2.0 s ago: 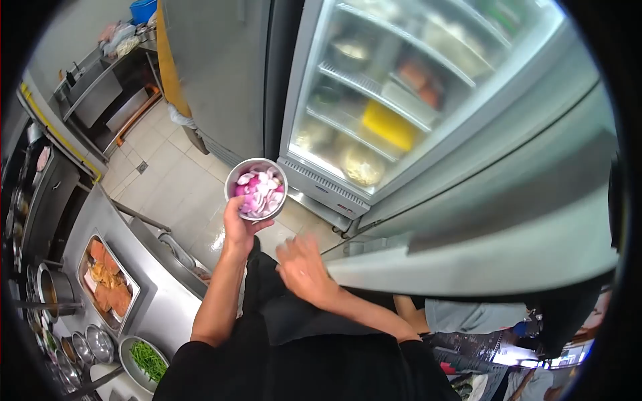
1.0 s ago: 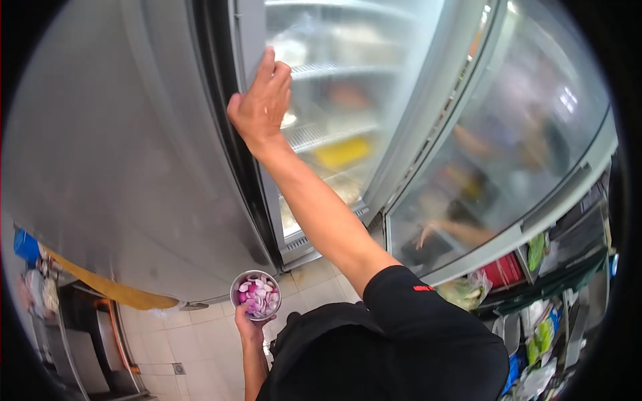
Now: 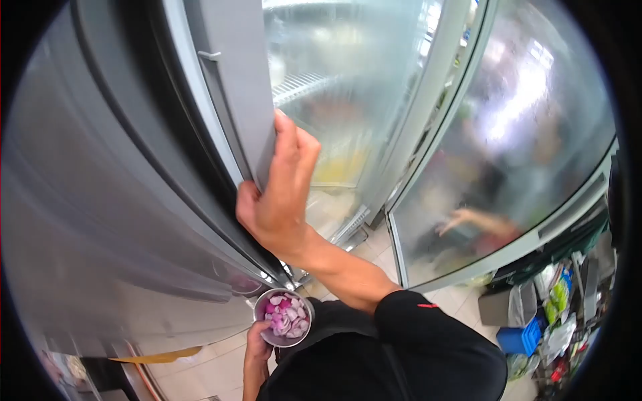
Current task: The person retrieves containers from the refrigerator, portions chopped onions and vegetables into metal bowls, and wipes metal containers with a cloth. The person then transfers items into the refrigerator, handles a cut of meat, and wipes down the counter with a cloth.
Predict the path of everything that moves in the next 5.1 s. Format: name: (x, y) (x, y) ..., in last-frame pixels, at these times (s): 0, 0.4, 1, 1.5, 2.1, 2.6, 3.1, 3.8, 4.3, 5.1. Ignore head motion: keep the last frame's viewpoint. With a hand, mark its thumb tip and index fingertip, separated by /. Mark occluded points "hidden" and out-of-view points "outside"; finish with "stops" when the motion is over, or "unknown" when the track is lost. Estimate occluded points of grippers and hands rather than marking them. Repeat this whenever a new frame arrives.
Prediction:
metal bowl of chopped red onions: (283, 317) (304, 269) outside hidden hidden hidden hidden hidden hidden hidden
glass refrigerator door with grey frame: (336, 115) (465, 156) (482, 152) (484, 176) (485, 215) (485, 215) (487, 198) (498, 198) (486, 199) (463, 239)
metal bowl of green beans: outside outside outside outside outside (395, 323) (347, 183) (359, 82) hidden hidden
left hand: (265, 319)/(274, 304) (283, 272)/(308, 258) outside unknown
right hand: (267, 176)/(289, 113) (451, 291)/(497, 236) (529, 260)/(555, 235) unknown

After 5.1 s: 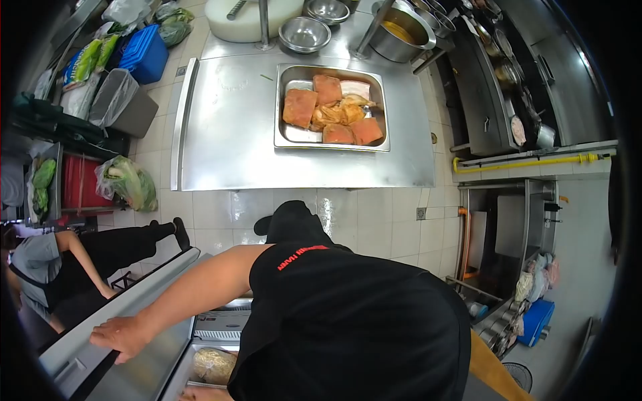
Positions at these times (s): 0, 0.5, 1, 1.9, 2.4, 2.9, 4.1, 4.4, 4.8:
glass refrigerator door with grey frame: (135, 366) (133, 369) (111, 396) outside outside (100, 400) outside stops
pale block of pork belly: hidden hidden hidden outside outside outside (243, 266) (253, 236) (255, 235)
left hand: (179, 381)/(173, 387) outside outside outside outside outside (221, 276)/(229, 250) (239, 240)/(238, 223) (236, 249)/(242, 226)
right hand: (124, 360)/(97, 338) (125, 363)/(99, 341) (126, 357)/(107, 344) (115, 359)/(99, 343) (110, 354)/(93, 340) (113, 348)/(97, 333) (270, 279)/(238, 255) (276, 248)/(260, 223) (276, 244)/(256, 223)

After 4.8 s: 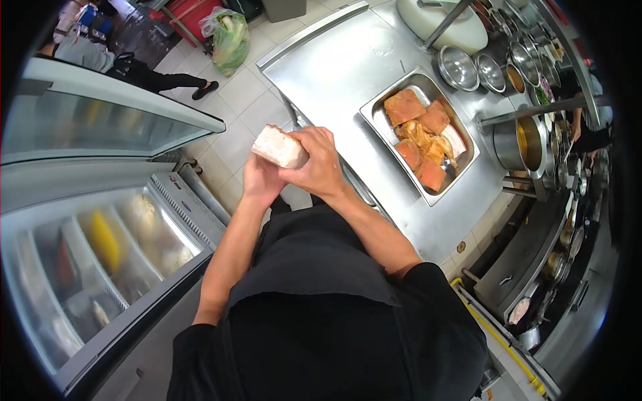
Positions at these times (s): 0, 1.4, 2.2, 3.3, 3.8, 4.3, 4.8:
glass refrigerator door with grey frame: (100, 261) (67, 314) (70, 315) (42, 132) (54, 132) (56, 129) (40, 172)
pale block of pork belly: (280, 147) (158, 306) (149, 311) (57, 236) stops
browned slab of pork belly: hidden hidden hidden (68, 266) (66, 270) (63, 270) (106, 292)
left hand: (256, 139)/(279, 130) (153, 315)/(147, 305) (152, 331)/(143, 317) (62, 254)/(63, 257) (63, 264)/(60, 277) (62, 266)/(61, 277) (108, 299)/(101, 283)
right hand: (287, 166)/(292, 135) (102, 361)/(97, 361) (101, 354)/(101, 357) unknown

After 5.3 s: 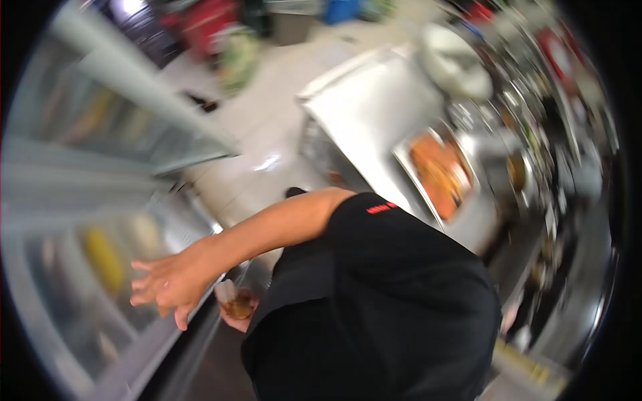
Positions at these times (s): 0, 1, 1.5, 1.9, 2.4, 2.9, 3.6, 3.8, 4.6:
glass refrigerator door with grey frame: (100, 281) (94, 231) stops
fogged glass refrigerator door with pale frame: (110, 105) (128, 71) (76, 76) (84, 46) (96, 88) (107, 65) stops
browned slab of pork belly: (235, 300) (464, 161) hidden hidden hidden hidden hidden hidden hidden
left hand: (217, 299)/(233, 283) (284, 125)/(279, 116) (217, 81)/(205, 79) (210, 65)/(197, 70) (182, 87)/(171, 96) outside outside outside outside
right hand: (188, 323)/(167, 304) (454, 156)/(477, 153) (319, 79)/(322, 73) (318, 114)/(315, 113) (336, 85)/(339, 87) (340, 35)/(343, 36) (384, 40)/(385, 42) (379, 9)/(379, 11) (360, 11)/(361, 14)

